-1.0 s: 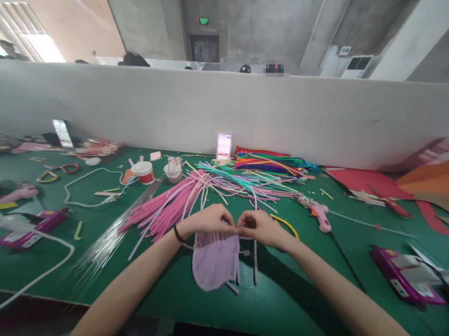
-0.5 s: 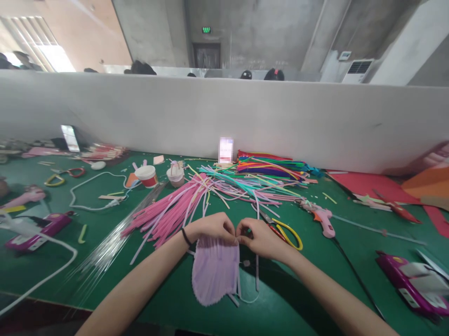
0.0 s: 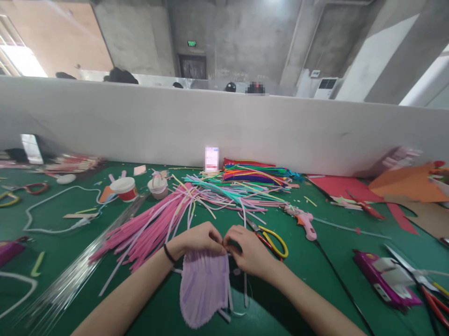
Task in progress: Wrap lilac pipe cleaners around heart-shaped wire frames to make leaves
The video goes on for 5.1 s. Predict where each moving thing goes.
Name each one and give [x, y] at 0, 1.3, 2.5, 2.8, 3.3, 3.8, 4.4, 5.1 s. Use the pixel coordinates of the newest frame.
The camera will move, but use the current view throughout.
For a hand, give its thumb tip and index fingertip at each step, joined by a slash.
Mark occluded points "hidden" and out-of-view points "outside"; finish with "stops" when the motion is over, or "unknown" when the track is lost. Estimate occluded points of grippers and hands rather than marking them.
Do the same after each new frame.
lilac pipe cleaner leaf on wire frame: [204, 286] [228, 237] [237, 252] [237, 252] [236, 247] [225, 240] [230, 242] [230, 244]
left hand: [225, 253]/[223, 255] [221, 215]/[219, 216] [224, 224]/[227, 228] [225, 226]/[227, 231] [226, 224]/[225, 226] [220, 222]/[221, 223] [221, 223]/[223, 222] [224, 229]/[225, 231]
right hand: [231, 247]/[226, 248] [238, 224]/[249, 205] [241, 227]/[237, 227] [240, 228]/[237, 228] [246, 218]/[251, 209] [227, 221]/[233, 203] [227, 216]/[234, 201] [226, 226]/[232, 203]

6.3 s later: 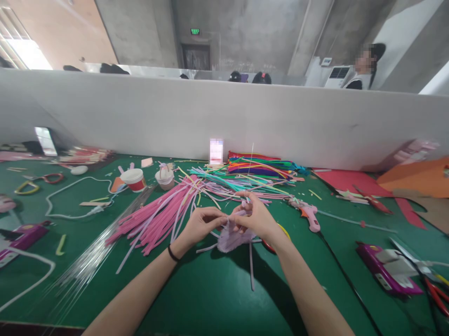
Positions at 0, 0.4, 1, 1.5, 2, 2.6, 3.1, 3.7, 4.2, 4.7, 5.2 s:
lilac pipe cleaner leaf on wire frame: [234, 233] [234, 232] [235, 229] [237, 226] [234, 222] [234, 225] [238, 228] [235, 228] [231, 225] [229, 233] [229, 245]
left hand: [227, 221]/[230, 222] [228, 220]/[230, 222] [226, 215]/[225, 216] [224, 211]/[222, 215] [218, 206]/[217, 210] [219, 208]/[218, 212] [222, 216]/[218, 220] [217, 216]/[215, 219] [223, 210]/[224, 211] [223, 212]/[228, 213] [226, 218]/[230, 221]
right hand: [231, 218]/[236, 196] [230, 217]/[236, 196] [236, 210]/[236, 195] [251, 200]/[247, 192] [254, 201]/[250, 201] [254, 201]/[250, 202] [255, 201]/[250, 202] [251, 201]/[247, 203] [250, 203]/[246, 200] [250, 206]/[245, 208] [248, 216]/[246, 219]

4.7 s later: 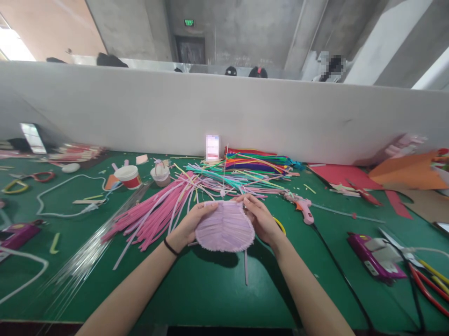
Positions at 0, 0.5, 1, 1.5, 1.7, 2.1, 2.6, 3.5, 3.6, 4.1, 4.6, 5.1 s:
lilac pipe cleaner leaf on wire frame: [224, 227] [225, 239] [224, 225] [226, 228] [230, 231] [228, 235] [227, 235] [225, 242] [223, 241] [222, 245] [226, 233] [226, 238]
left hand: [219, 207]/[224, 207] [222, 213]/[226, 215] [217, 205]/[222, 206] [224, 212]/[227, 207] [219, 220]/[233, 207] [202, 195]/[238, 206] [205, 195]/[237, 208] [217, 203]/[229, 208] [216, 204]/[227, 208] [209, 196]/[220, 207] [197, 191]/[202, 192] [226, 213]/[223, 215]
right hand: [245, 200]/[240, 202] [243, 210]/[242, 212] [241, 207]/[237, 202] [238, 203]/[237, 201] [238, 203]/[239, 201] [236, 206]/[236, 204] [235, 206]/[238, 206] [234, 209]/[233, 210] [235, 209]/[232, 211] [232, 213]/[230, 210] [236, 206]/[235, 206] [232, 209]/[229, 207]

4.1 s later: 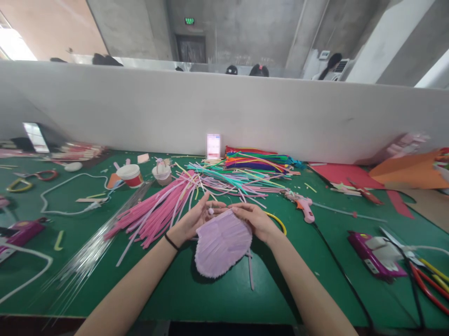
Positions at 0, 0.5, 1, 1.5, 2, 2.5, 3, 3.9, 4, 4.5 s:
lilac pipe cleaner leaf on wire frame: [223, 243] [227, 231] [227, 236] [225, 238] [224, 238] [225, 238] [225, 237] [225, 213] stops
left hand: [210, 195]/[221, 206] [198, 189]/[203, 190] [228, 211]/[224, 213] [226, 212]/[225, 216] [226, 212]/[224, 217] [226, 212]/[224, 216] [226, 212]/[225, 215] [213, 197]/[213, 197] [213, 197]/[212, 196] [215, 198]/[216, 196]
right hand: [234, 211]/[231, 208] [238, 205]/[236, 205] [233, 207]/[230, 206] [234, 210]/[230, 209] [231, 210]/[228, 212] [232, 207]/[230, 212] [232, 209]/[232, 212] [243, 200]/[243, 200] stops

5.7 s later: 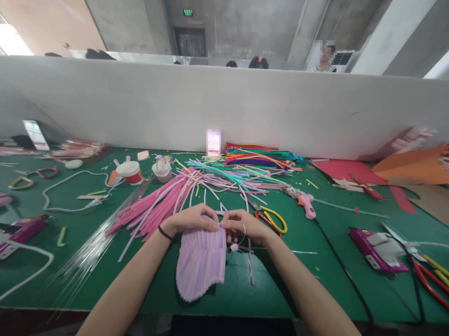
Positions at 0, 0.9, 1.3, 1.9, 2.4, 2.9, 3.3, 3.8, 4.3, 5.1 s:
lilac pipe cleaner leaf on wire frame: [201, 261] [206, 257] [208, 258] [206, 260] [206, 261] [207, 260] [208, 237] [217, 210] [224, 212] [238, 187]
left hand: [220, 230]/[219, 231] [222, 227]/[220, 229] [223, 228]/[222, 230] [223, 228]/[221, 230] [222, 230]/[220, 231] [223, 230]/[221, 232] [215, 209]/[216, 210] [208, 191]/[207, 193] [215, 196]/[217, 198] [216, 195]/[220, 191]
right hand: [221, 225]/[223, 229] [226, 231]/[224, 231] [224, 231]/[224, 233] [222, 230]/[224, 233] [223, 228]/[223, 230] [224, 230]/[224, 230] [239, 198]/[231, 203] [237, 200]/[235, 200] [242, 197]/[242, 196] [250, 192]/[252, 185]

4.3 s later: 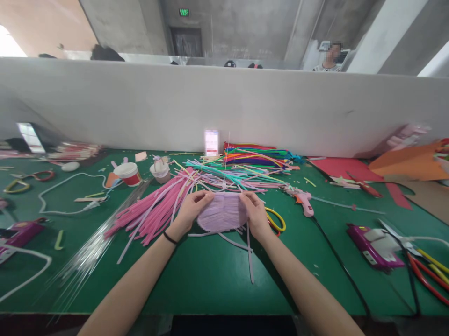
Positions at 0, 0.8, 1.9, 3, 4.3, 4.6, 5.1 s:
lilac pipe cleaner leaf on wire frame: [222, 212] [237, 187] [235, 190] [230, 188] [224, 196] [223, 197] [225, 192]
left hand: [214, 196]/[215, 198] [214, 195]/[218, 191] [227, 207]/[229, 210] [225, 205]/[226, 206] [227, 211]/[229, 206] [228, 212]/[229, 207] [225, 207]/[225, 208]
right hand: [241, 196]/[241, 196] [249, 192]/[251, 184] [246, 192]/[247, 184] [233, 204]/[233, 199] [229, 209]/[227, 212] [228, 210]/[228, 214] [235, 198]/[231, 207]

